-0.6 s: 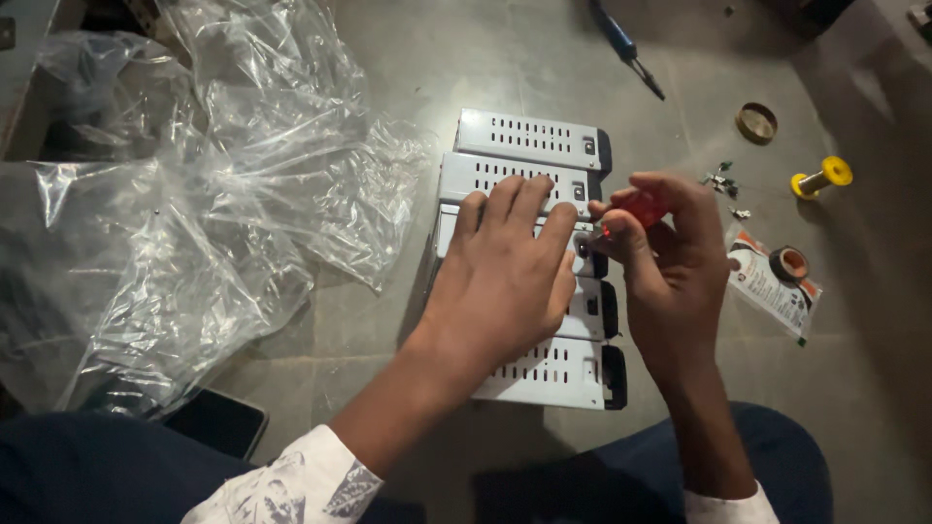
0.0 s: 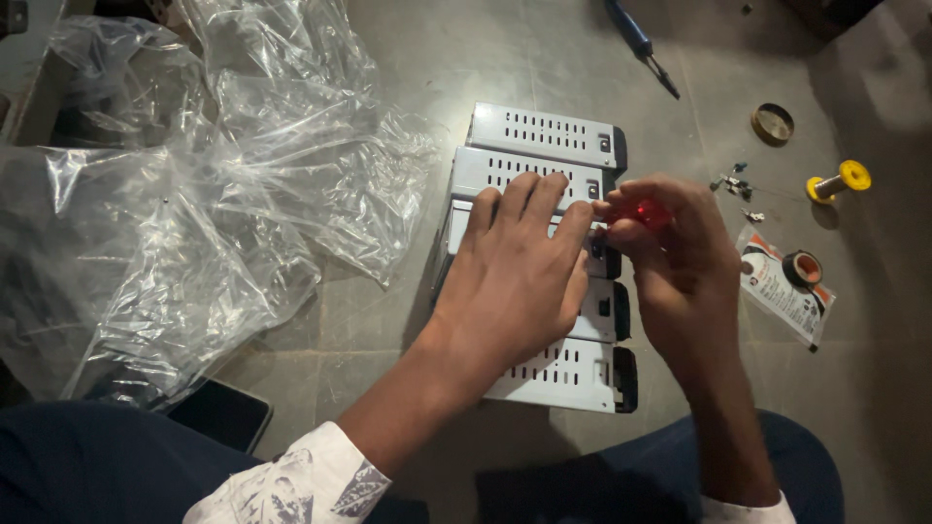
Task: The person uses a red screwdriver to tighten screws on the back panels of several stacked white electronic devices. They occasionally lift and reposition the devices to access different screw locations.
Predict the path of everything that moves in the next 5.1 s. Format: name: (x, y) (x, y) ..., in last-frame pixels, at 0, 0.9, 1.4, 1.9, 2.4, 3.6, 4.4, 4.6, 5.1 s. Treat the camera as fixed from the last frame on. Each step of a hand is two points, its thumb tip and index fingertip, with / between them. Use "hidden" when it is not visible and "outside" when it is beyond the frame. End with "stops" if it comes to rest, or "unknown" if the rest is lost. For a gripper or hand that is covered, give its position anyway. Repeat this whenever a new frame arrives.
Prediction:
red screwdriver: (642, 215) (619, 229) (617, 234) (624, 223) (631, 222) (628, 224) (633, 226) (635, 228) (630, 235)
right hand: (615, 227)/(629, 188) (606, 250)/(599, 213) (610, 242)/(604, 203) (613, 233)/(616, 184) (622, 242)/(613, 189) (619, 251)/(613, 195) (619, 245)/(623, 188) (615, 240)/(615, 191) (619, 257)/(614, 187)

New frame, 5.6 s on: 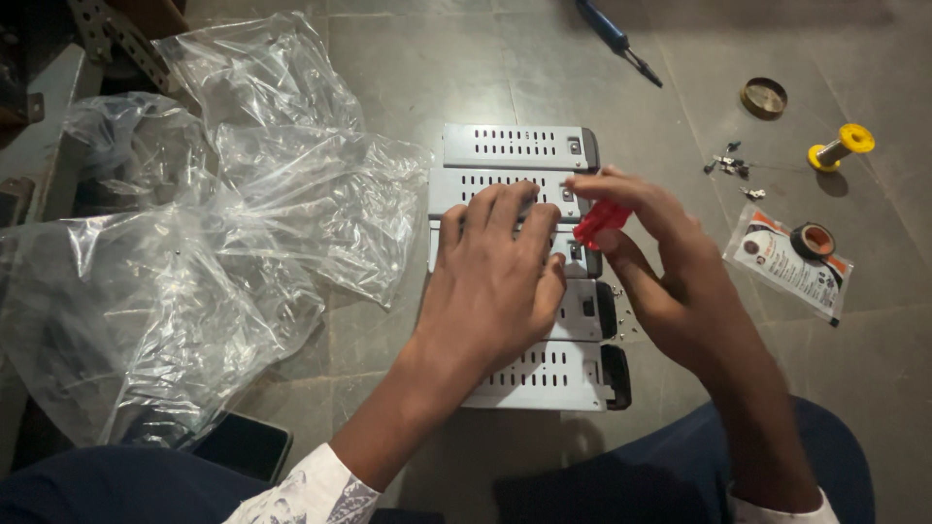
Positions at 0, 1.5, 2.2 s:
red screwdriver: (600, 221) (594, 223) (626, 205)
left hand: (553, 266)/(548, 210) (564, 255)/(566, 225) (579, 251)/(563, 226)
right hand: (594, 246)/(581, 189) (580, 247)/(573, 194) (620, 222)/(625, 167)

